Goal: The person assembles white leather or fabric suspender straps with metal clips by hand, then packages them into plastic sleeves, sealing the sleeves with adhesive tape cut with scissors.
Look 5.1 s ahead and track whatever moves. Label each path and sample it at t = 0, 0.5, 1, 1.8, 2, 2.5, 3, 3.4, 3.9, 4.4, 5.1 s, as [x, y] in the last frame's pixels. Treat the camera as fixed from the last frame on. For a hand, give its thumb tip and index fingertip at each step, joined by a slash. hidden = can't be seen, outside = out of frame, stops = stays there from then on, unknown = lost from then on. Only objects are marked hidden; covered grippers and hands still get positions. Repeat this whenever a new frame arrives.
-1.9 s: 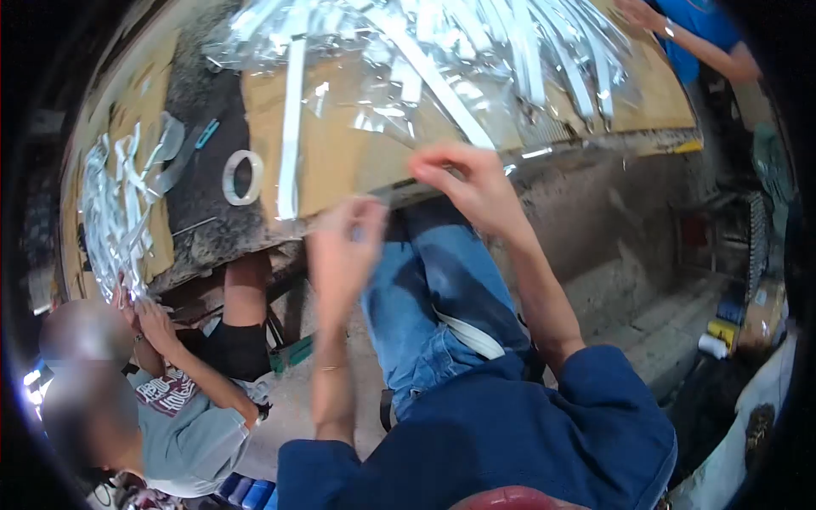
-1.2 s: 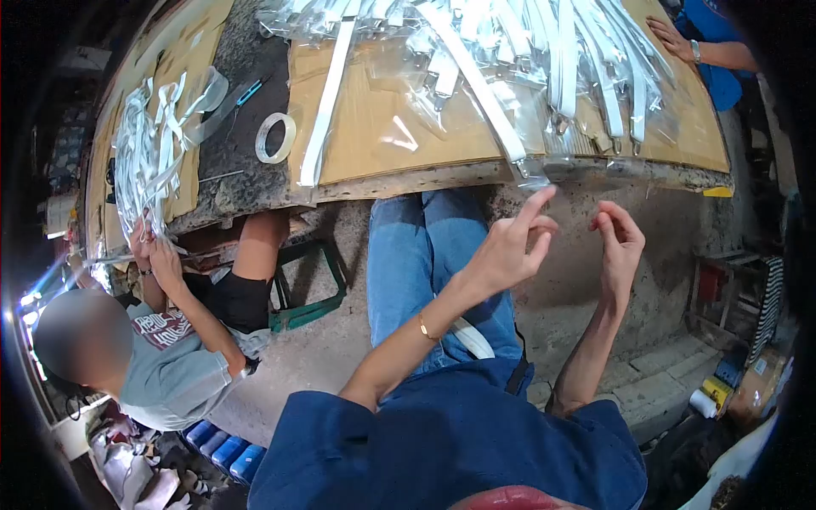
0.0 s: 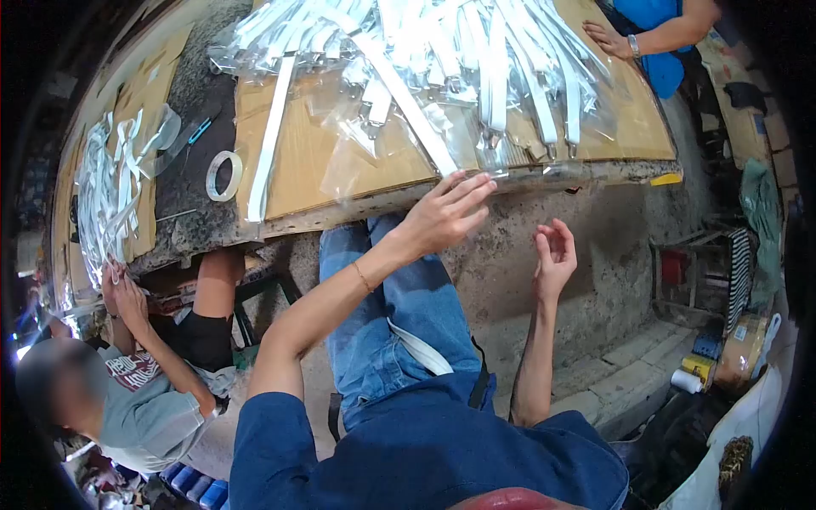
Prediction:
white suspenders in clear plastic sleeve: [393, 84] [393, 83] [396, 89] [400, 100] [397, 96] [391, 90] [389, 85] [391, 89] [385, 82] [378, 77] [369, 70]
left hand: [476, 215]/[478, 211] [439, 144]/[428, 140] [423, 146]/[422, 132] [413, 152]/[422, 137] [412, 153]/[421, 137] [406, 159]/[420, 138] [407, 161]/[418, 141] [408, 160]/[415, 145] [410, 158]/[416, 144] [412, 156]/[416, 145] [409, 160]/[416, 138]
right hand: [539, 235]/[552, 219] [479, 145]/[489, 116] [436, 124]/[439, 91] [463, 67]/[455, 68] [435, 82]/[428, 80] [422, 106]/[416, 109] [416, 112]/[413, 112] [415, 106]/[389, 88] [426, 112]/[415, 102] [430, 125]/[410, 113] [444, 140]/[418, 121]

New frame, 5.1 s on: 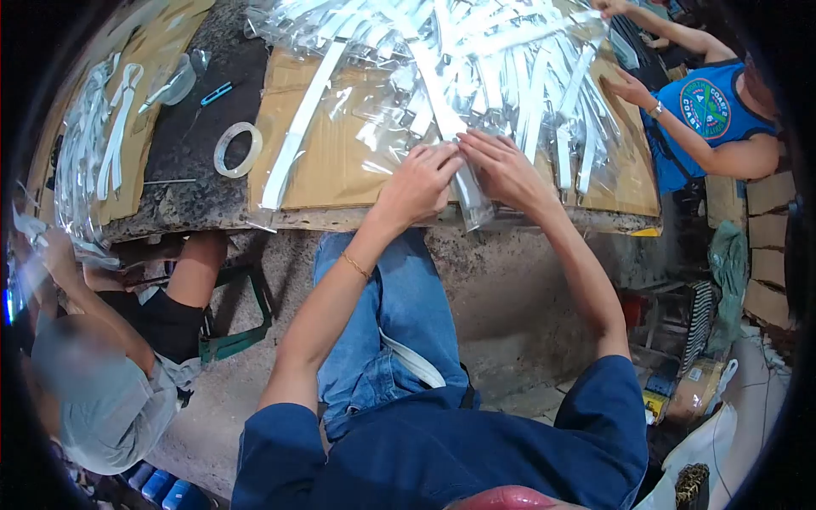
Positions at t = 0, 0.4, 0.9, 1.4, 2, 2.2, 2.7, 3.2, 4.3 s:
white suspenders in clear plastic sleeve: [431, 83] [408, 56] [391, 41] outside hidden hidden hidden outside outside
left hand: [446, 180]/[459, 161] [445, 183]/[458, 161] [448, 191]/[459, 162] [507, 255]/[537, 236] unknown
right hand: [480, 168]/[462, 145] [475, 142]/[461, 129] [367, 5]/outside unknown

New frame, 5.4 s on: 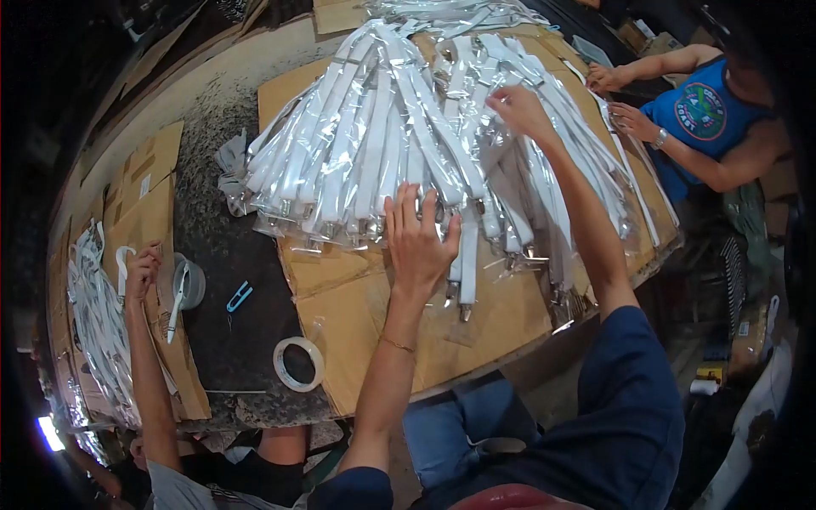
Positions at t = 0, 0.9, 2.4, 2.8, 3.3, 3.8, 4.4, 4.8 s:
white suspenders in clear plastic sleeve: [414, 127] [392, 120] stops
white suspenders in clear plastic sleeve: [504, 178] [469, 195] [504, 159] [545, 174] [544, 164] [538, 162] [570, 173] [669, 199]
left hand: [451, 218]/[436, 197] [444, 229]/[430, 212] [486, 242]/[476, 226] [485, 239]/[475, 226] [485, 238]/[476, 227] [473, 228]/[466, 207] [545, 88]/[528, 85] [684, 46]/[648, 27]
right hand: [488, 101]/[493, 98] [419, 149]/[434, 149] [455, 57]/[472, 50] [502, 65]/[512, 59] [493, 50]/[508, 53] [492, 44]/[497, 46] [570, 56]/[562, 44] unknown

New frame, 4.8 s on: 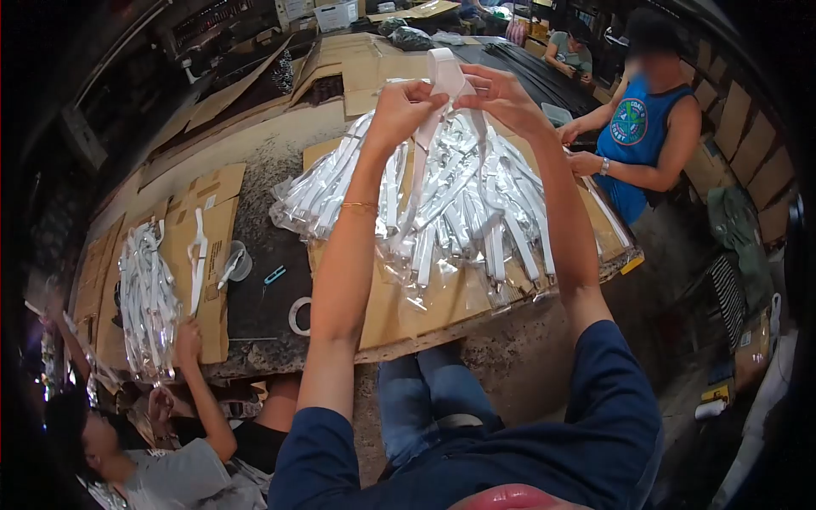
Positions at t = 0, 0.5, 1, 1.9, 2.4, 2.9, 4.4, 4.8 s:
white suspenders in clear plastic sleeve: [449, 159] [444, 188] [430, 207] [403, 284] stops
roll of clear adhesive tape: [302, 316] [302, 316] [302, 316] [302, 316] [297, 319] [378, 416] hidden [399, 371]
left hand: [445, 98]/[439, 98] [437, 87]/[428, 84] [394, 319]/[399, 303] [315, 328]/[308, 327] [308, 322]/[303, 325] [392, 422]/[382, 421] [408, 359]/[399, 368] [409, 367]/[404, 377]
right hand: [461, 99]/[449, 70] [446, 100]/[430, 80] [441, 51]/[432, 47] [329, 265]/[319, 258] [324, 304]/[322, 302] [413, 392]/[409, 385] [420, 356]/[418, 356] [435, 368]/[434, 360]

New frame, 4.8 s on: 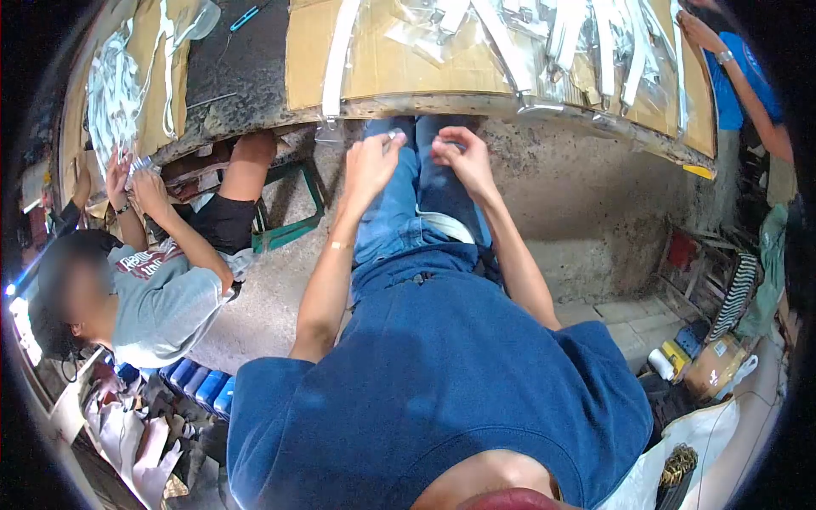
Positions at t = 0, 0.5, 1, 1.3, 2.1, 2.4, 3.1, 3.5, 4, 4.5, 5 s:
white suspenders in clear plastic sleeve: [418, 28] [418, 28] [418, 28] [418, 28] [418, 28] [418, 28] outside outside outside [401, 77] [404, 205]
roll of clear adhesive tape: [386, 138] [391, 149] [293, 87] [279, 76] [250, 56] [258, 46] stops
left hand: [399, 135]/[391, 147] [396, 159]/[394, 168] [314, 87]/[294, 97] [281, 36]/[257, 50] [312, 36]/[293, 32] outside outside outside unknown
right hand: [435, 145]/[438, 134] [416, 153]/[429, 120] [333, 62]/[350, 25] [307, 25]/outside outside outside outside unknown

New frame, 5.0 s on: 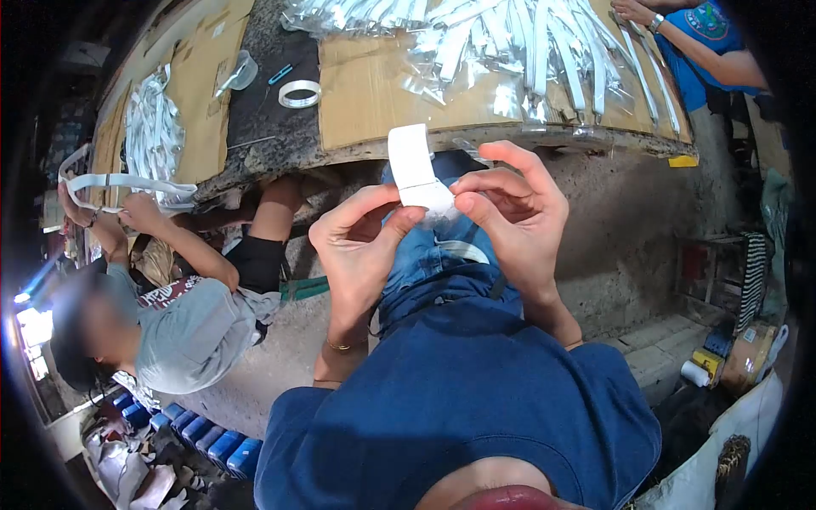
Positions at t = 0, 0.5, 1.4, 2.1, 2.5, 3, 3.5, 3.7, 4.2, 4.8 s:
white suspenders in clear plastic sleeve: [427, 198] [451, 193] [460, 155] [457, 132] [461, 130] [451, 123] [451, 117] [452, 117] [468, 125] [482, 122]
left hand: [419, 213]/[409, 187] [431, 210]/[409, 168] [435, 160]/[427, 145] [468, 165]/[443, 137] [460, 155]/[443, 133] [444, 142]/[419, 123] [445, 141]/[415, 123] [440, 141]/[418, 124] [448, 134]/[423, 110] [435, 117]/[426, 94]
right hand: [460, 199]/[477, 148] [461, 186]/[491, 124] [467, 151]/[505, 91] [463, 127]/[507, 79] [472, 126]/[505, 89] [461, 137]/[456, 126] [456, 129]/[458, 122] [458, 130]/[462, 120] [470, 133]/[477, 87] [481, 115]/[482, 107]

